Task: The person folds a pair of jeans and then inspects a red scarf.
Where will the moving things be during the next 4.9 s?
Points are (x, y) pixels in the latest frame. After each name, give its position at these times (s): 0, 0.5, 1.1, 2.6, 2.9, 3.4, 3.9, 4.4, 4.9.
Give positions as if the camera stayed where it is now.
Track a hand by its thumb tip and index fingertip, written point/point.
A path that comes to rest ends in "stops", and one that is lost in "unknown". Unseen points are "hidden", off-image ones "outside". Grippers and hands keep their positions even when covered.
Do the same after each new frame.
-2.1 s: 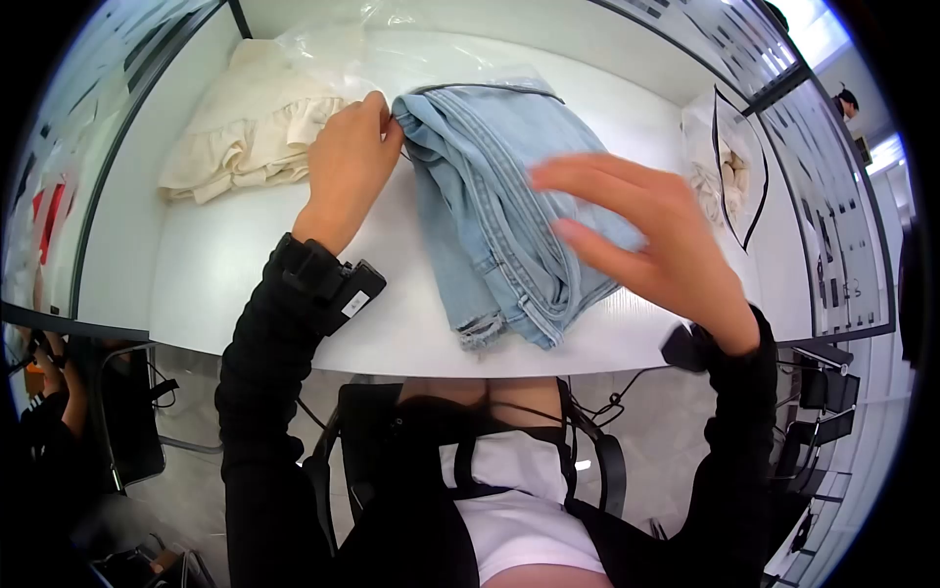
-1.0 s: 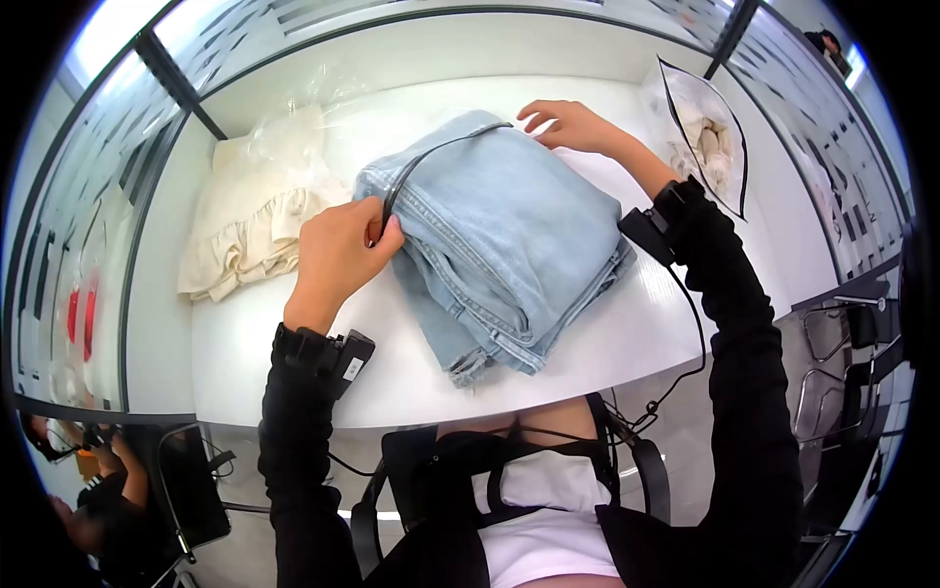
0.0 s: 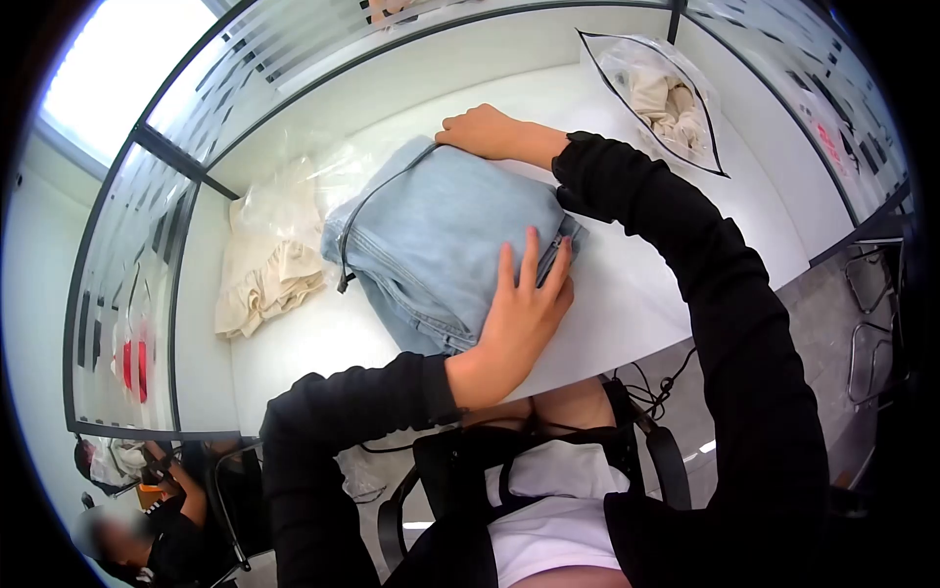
folded light blue jeans: (448, 243) (433, 249) (463, 260) (492, 216) (504, 218) (526, 232) (533, 211) (528, 186) (526, 190)
clear plastic bag with black zipper: (352, 179) (402, 126) (458, 125) (524, 100) (527, 98) (510, 112) (504, 111) (496, 110) (508, 107)
left hand: (542, 302)/(559, 282) (438, 359)/(468, 357) (497, 340)/(544, 327) (412, 181)/(420, 159) (425, 193)/(428, 178) (429, 190)/(425, 181) (434, 205)/(431, 207) (430, 215)/(426, 217) (438, 210)/(436, 217)
right hand: (458, 146)/(447, 141) (514, 184)/(525, 183) (552, 232)/(565, 230) (566, 203)/(579, 203) (519, 299)/(469, 236) (472, 327)/(432, 317) (451, 275)/(435, 252) (487, 254)/(446, 232) (503, 249)/(463, 212)

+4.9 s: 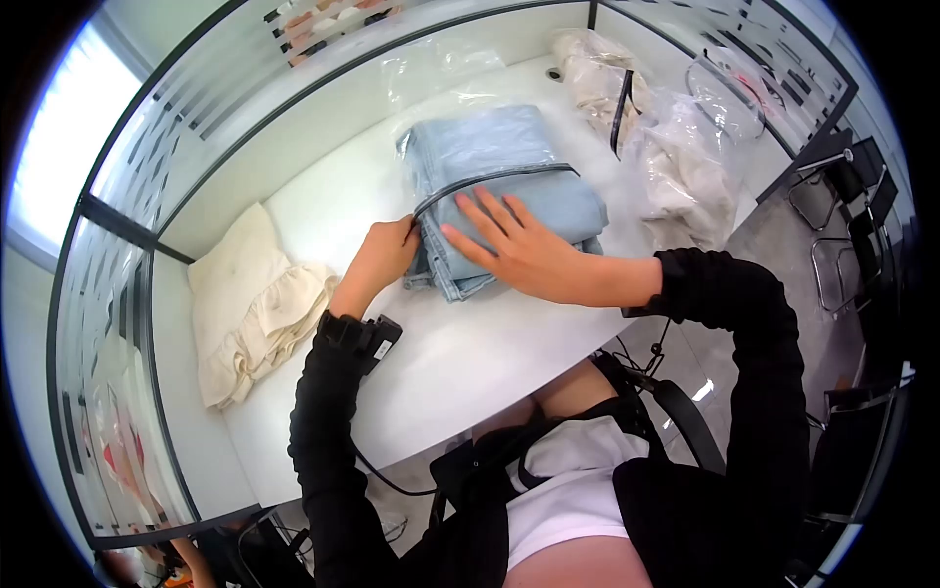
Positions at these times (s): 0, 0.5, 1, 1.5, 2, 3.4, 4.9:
folded light blue jeans: (496, 194) (499, 193) (487, 174) (467, 167) (439, 162) (436, 175) (437, 191)
clear plastic bag with black zipper: (467, 118) (469, 122) (437, 130) (406, 143) (402, 159) (458, 178) (468, 227)
left hand: (417, 230)/(414, 237) (416, 228)/(413, 240) (431, 234)/(424, 249) (444, 248)/(436, 265) (458, 254)/(440, 269) (589, 197)/(588, 197) (421, 199)/(414, 166)
right hand: (495, 253)/(453, 224) (472, 253)/(439, 218) (479, 200)/(456, 168) (481, 191)/(450, 148) (444, 182)/(416, 147) (476, 230)/(443, 188) (449, 192)/(418, 133)

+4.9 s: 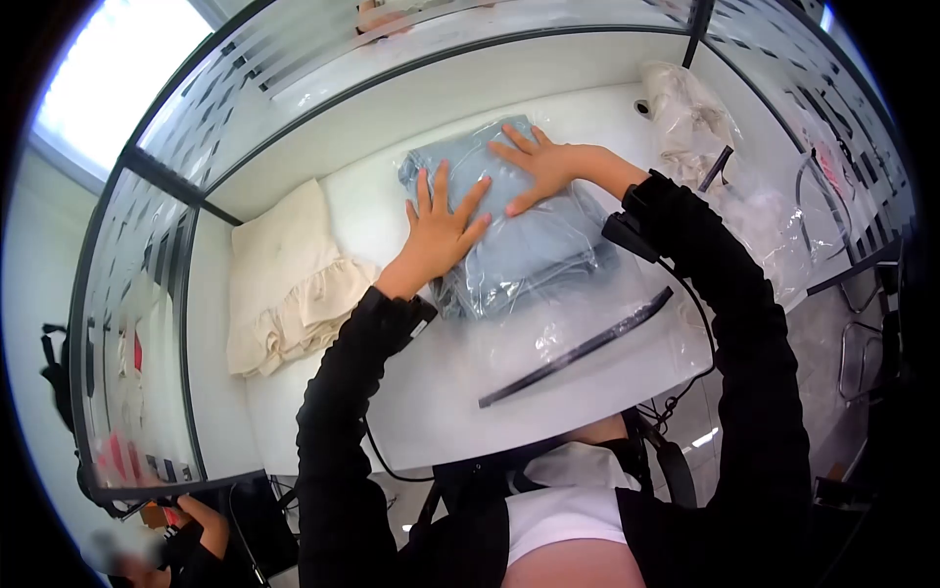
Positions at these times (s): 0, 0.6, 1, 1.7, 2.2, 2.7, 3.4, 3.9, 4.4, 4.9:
left hand: (485, 223)/(485, 185) (451, 236)/(465, 220) (474, 265)/(480, 252) (511, 372)/(505, 326) (477, 394)/(503, 375) (449, 377)/(460, 355) (459, 351)/(457, 346) (469, 371)/(467, 367) (492, 371)/(475, 368) (410, 330)/(387, 327)
right hand: (516, 220)/(493, 146) (581, 233)/(558, 215) (597, 225)/(578, 220) (598, 230)/(578, 223) (571, 351)/(553, 334) (494, 380)/(486, 356) (484, 355)/(486, 344) (499, 372)/(508, 368) (520, 366)/(533, 370) (665, 308)/(676, 313)

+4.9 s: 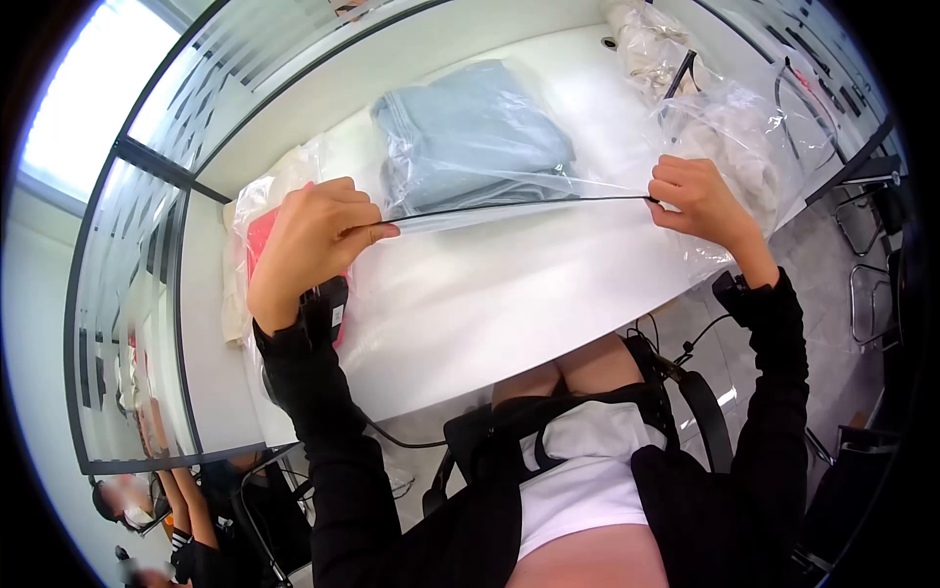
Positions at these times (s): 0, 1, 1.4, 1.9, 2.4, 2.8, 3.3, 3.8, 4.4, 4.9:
folded light blue jeans: (473, 140) (467, 143) (479, 146) (140, 131) (134, 421) (134, 421) (134, 421) (134, 421) (134, 421) hidden
clear plastic bag with black zipper: (496, 159) (490, 183) (499, 189) (150, 159) (132, 417) (132, 417) (132, 417) (132, 417) (132, 417) hidden
red fringed scarf: (272, 250) (272, 250) (272, 250) (272, 250) (272, 250) (290, 269) (522, 92) (513, 155) (505, 152) (615, 281)
clear plastic bag with black zipper: (270, 257) (270, 257) (270, 257) (270, 257) (270, 257) (293, 281) (516, 65) (506, 145) (491, 153) (535, 121)
left hand: (388, 232)/(364, 232) (439, 205)/(425, 147) (415, 151)/(425, 161) (101, 143)/(122, 104) (262, 140)/(276, 135) (330, 192)/(303, 203) (427, 23)/(439, 18) (381, 211)/(370, 229) (454, 200)/(439, 149) (475, 284)/(478, 238)
right hand: (657, 200)/(669, 201) (536, 168)/(506, 123) (545, 127)/(548, 119) (560, 142)/(553, 161) (566, 168)/(558, 178) (564, 168)/(555, 177) (557, 169)/(529, 165) (564, 114)/(547, 126) (547, 152)/(537, 164) (578, 107)/(566, 112)

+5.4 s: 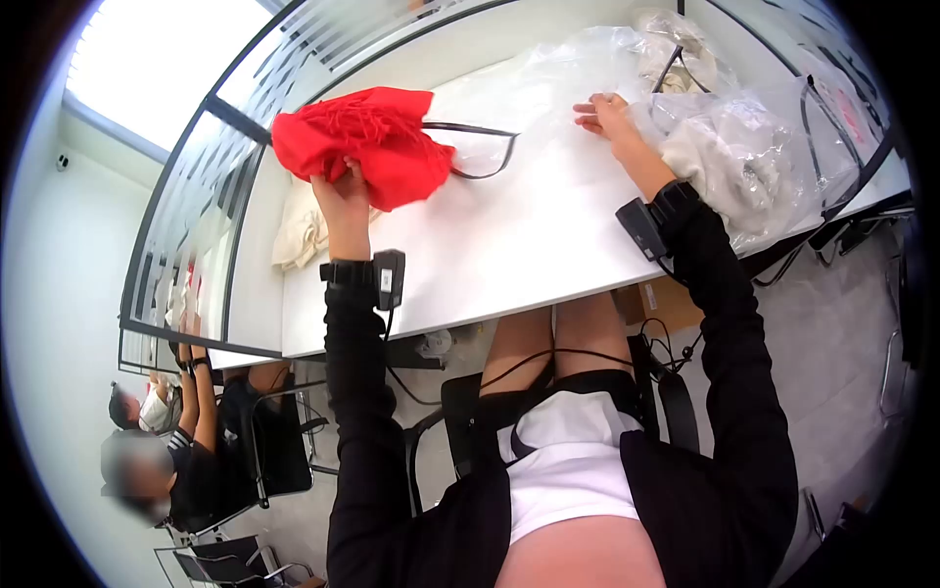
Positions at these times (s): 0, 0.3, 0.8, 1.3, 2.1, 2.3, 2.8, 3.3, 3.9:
red fringed scarf: (364, 143) (390, 124) (428, 79) (428, 79) (436, 114) (451, 115) (489, 175) (489, 173) (497, 179)
clear plastic bag with black zipper: (551, 100) (545, 89) (540, 88) (560, 83) (330, 168) (330, 168) (318, 175) hidden hidden
left hand: (313, 157)/(322, 143) (354, 116)/(362, 110) (442, 107)/(452, 114) (499, 121)/(493, 93) (432, 148)/(426, 132) (420, 123)/(428, 115) (367, 187)/(355, 135) (180, 153)/(161, 163) (489, 151)/(478, 138)
right hand: (593, 94)/(589, 99) (597, 78)/(589, 89) (580, 92)/(556, 99) (547, 107)/(534, 115) (508, 142)/(505, 154) (513, 124)/(509, 125) (521, 128)/(520, 109) (520, 130)/(521, 110) (509, 152)/(509, 132)

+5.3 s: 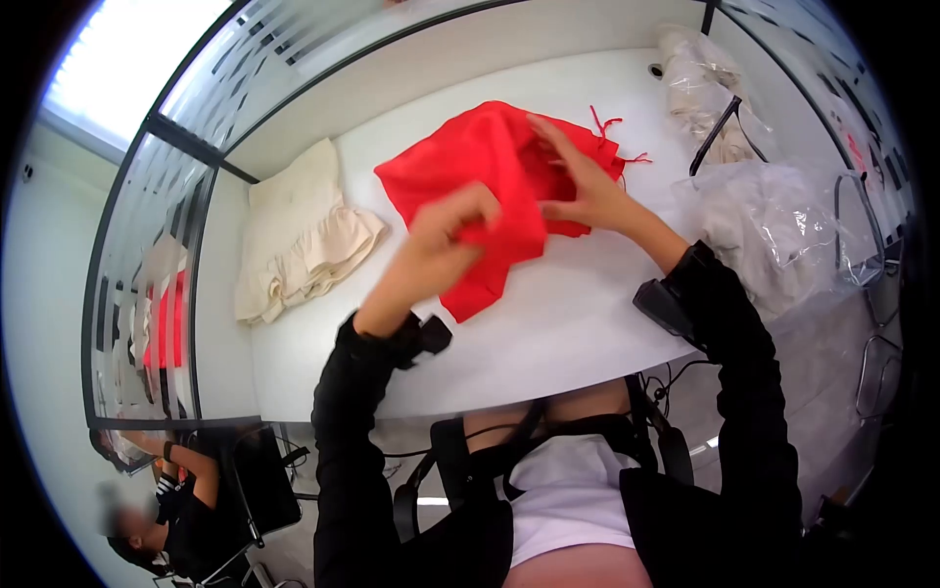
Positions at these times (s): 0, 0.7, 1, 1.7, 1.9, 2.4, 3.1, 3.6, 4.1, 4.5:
red fringed scarf: (492, 191) (484, 181) (485, 180) (464, 165) (475, 171) (469, 182) (500, 184) (469, 159) (473, 197) (462, 188)
left hand: (473, 244)/(490, 226) (329, 173)/(335, 153) (371, 214)/(365, 183) (284, 169)/(286, 163) (315, 192)/(322, 165) (314, 169)/(334, 172) (344, 203)/(352, 177) (262, 176)/(257, 181) (318, 202)/(325, 161) (303, 185)/(290, 177)
right hand: (535, 205)/(532, 123) (582, 139)/(585, 127) (584, 162)/(589, 152) (633, 104)/(615, 96) (617, 104)/(601, 100) (576, 176)/(566, 129) (620, 102)/(603, 109) (658, 113)/(659, 104) (649, 104)/(640, 99) (643, 134)/(639, 110)

